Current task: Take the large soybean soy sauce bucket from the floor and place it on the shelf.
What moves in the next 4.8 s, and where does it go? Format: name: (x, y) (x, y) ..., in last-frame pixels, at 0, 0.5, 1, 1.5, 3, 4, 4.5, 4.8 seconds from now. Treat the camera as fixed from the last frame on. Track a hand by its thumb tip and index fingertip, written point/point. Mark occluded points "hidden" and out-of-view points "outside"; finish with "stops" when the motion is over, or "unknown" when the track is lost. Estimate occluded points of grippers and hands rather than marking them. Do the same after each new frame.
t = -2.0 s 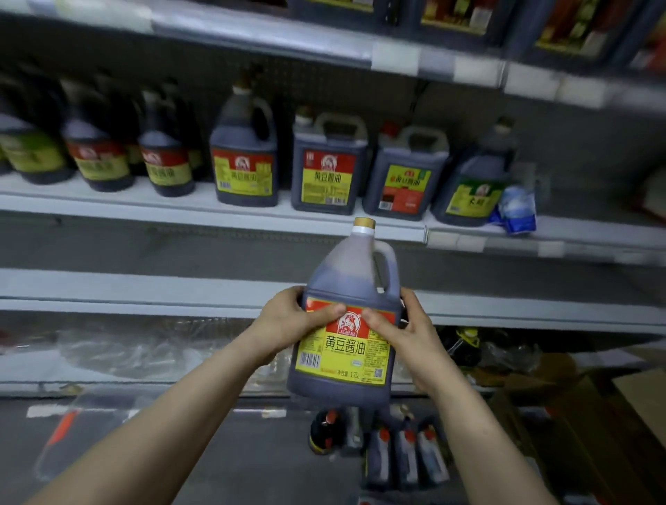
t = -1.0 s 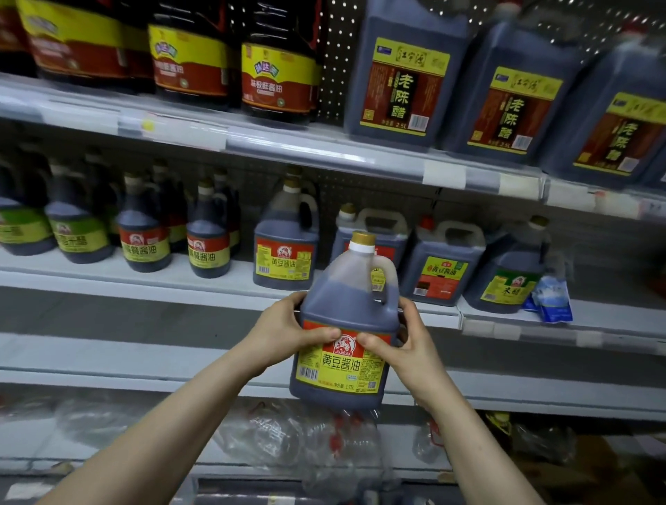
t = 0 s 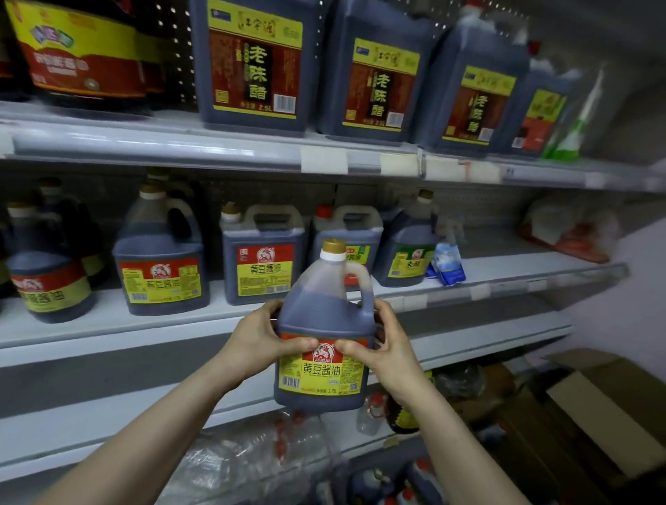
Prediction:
gold-capped soy sauce jug: (326, 336) (424, 320) (416, 276) (328, 231) (154, 273) (151, 264) (161, 263) (159, 264)
left hand: (319, 349)/(296, 306) (413, 331)/(367, 289) (403, 282)/(359, 237) (323, 234)/(278, 194) (152, 301)/(119, 258) (147, 280)/(123, 243) (156, 283)/(125, 248) (156, 289)/(119, 241)
right hand: (338, 346)/(355, 307) (436, 324)/(448, 274) (429, 280)/(445, 225) (350, 236)/(358, 181) (173, 295)/(183, 242) (170, 278)/(185, 237) (179, 278)/(202, 236) (175, 279)/(209, 234)

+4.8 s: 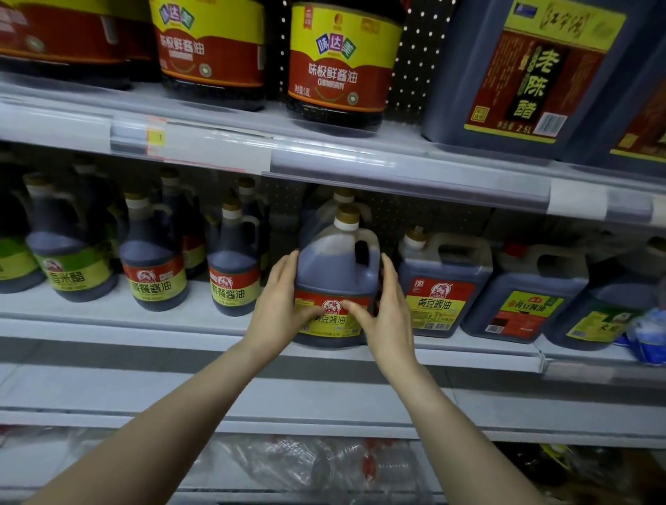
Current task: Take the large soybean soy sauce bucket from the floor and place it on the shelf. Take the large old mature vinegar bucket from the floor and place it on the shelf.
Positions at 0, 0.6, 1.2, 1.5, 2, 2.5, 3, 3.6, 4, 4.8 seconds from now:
left hand: (323, 306)/(297, 250) (313, 320)/(294, 254) (315, 317)/(294, 253) (317, 314)/(295, 253) (330, 307)/(324, 259) (405, 312)/(404, 267) (465, 343)/(459, 308) outside/(525, 480) outside outside
right hand: (344, 301)/(383, 257) (338, 320)/(360, 269) (336, 317)/(360, 266) (348, 317)/(366, 262) (377, 306)/(394, 256) (438, 301)/(454, 254) (490, 342)/(502, 307) outside/(571, 501) outside outside

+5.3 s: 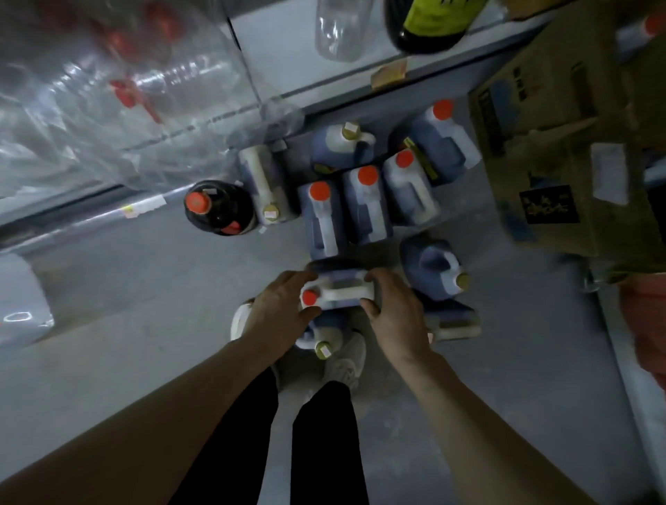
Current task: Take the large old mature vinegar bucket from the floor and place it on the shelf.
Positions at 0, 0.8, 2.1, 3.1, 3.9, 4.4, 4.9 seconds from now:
left hand: (317, 307)/(316, 273) (335, 304)/(335, 285) unknown
right hand: (363, 300)/(370, 275) (353, 303)/(355, 293) unknown

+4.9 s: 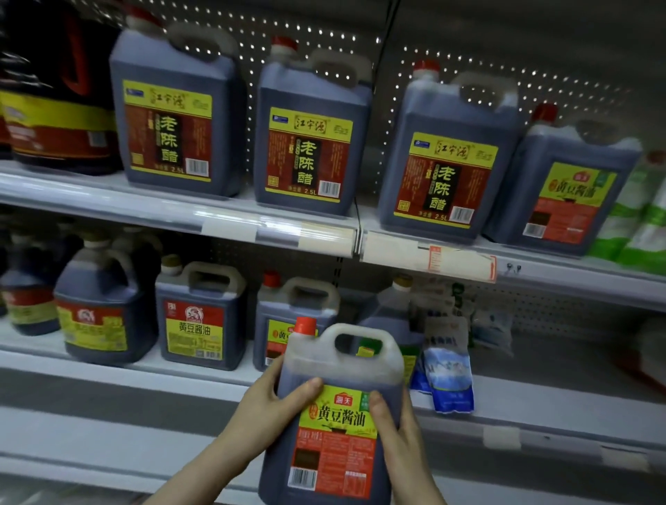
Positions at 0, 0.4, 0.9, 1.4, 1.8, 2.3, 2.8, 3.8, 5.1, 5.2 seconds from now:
red-capped soy sauce jug: (335, 422) (341, 355) (436, 319) (581, 247) (605, 194) (613, 175) (603, 180) (578, 181) stops
left hand: (318, 383)/(311, 358) (314, 312)/(314, 277) (426, 283)/(410, 243) (595, 219)/(554, 181) (621, 162)/(591, 137) (626, 149)/(589, 128) (615, 146)/(570, 132) (592, 136)/(550, 134) (558, 201)/(583, 159) (559, 199)/(582, 160)
right hand: (362, 397)/(383, 361) (377, 336)/(397, 307) (489, 298)/(490, 274) outside/(629, 213) outside/(652, 162) outside outside/(652, 150) (648, 151)/(660, 134) (578, 240)/(602, 171) (575, 236)/(601, 168)

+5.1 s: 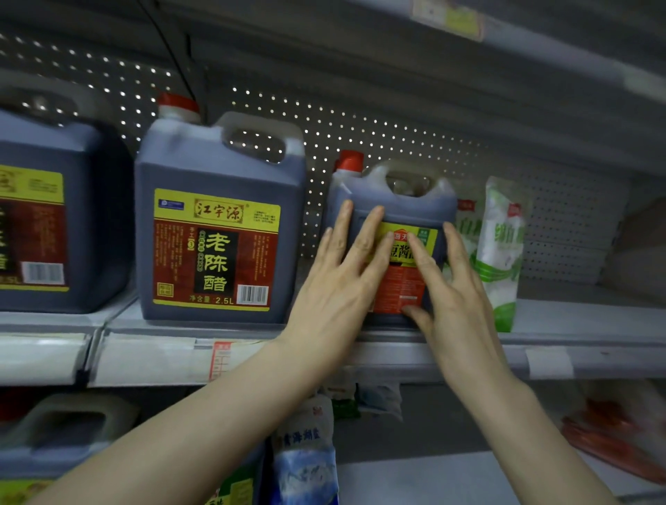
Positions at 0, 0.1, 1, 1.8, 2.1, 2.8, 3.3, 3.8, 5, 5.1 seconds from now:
large mature vinegar jug: (52, 208) (52, 208) (52, 208) (52, 208) (52, 208) (52, 208) (52, 208) (52, 208) (42, 206) (38, 205)
left hand: (364, 275)/(388, 221) (362, 273)/(388, 222) (356, 274)/(374, 224) (221, 279)/(265, 233) (122, 308)/(158, 241) outside outside outside outside outside
right hand: (410, 310)/(414, 233) (407, 306)/(413, 229) (397, 300)/(413, 229) (324, 280)/(326, 218) (243, 289)/(236, 218) (5, 365)/outside outside outside (46, 177)/(121, 181) (31, 178)/(113, 184)

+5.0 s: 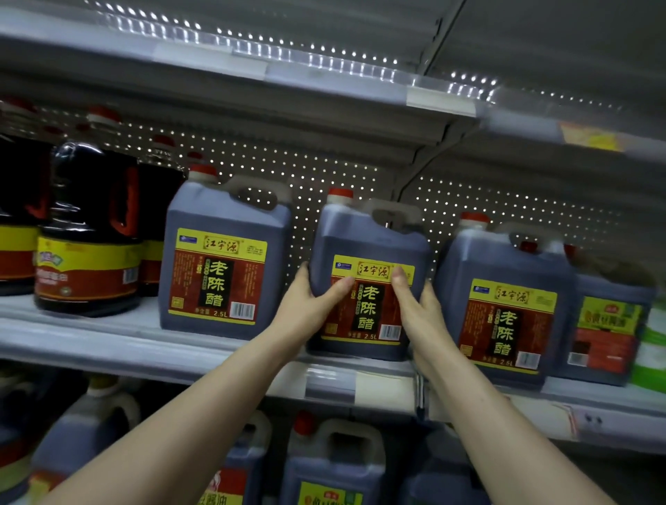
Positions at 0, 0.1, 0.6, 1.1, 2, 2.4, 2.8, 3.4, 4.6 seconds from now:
large mature vinegar jug: (367, 283) (368, 283) (369, 281) (340, 257) (205, 260) (213, 258) (221, 257) (228, 257) (237, 259)
left hand: (352, 278)/(333, 263) (351, 281)/(333, 265) (346, 280)/(328, 259) (305, 255)/(301, 239) (150, 251)/(170, 225) (164, 247)/(180, 228) (180, 243)/(191, 224) (192, 249)/(201, 228) (222, 306)/(204, 234)
right hand: (395, 269)/(403, 264) (394, 271)/(400, 266) (393, 263)/(397, 256) (372, 229)/(380, 219) (223, 231)/(265, 218) (229, 231)/(274, 219) (233, 227)/(281, 218) (234, 230)/(287, 220) (237, 297)/(243, 241)

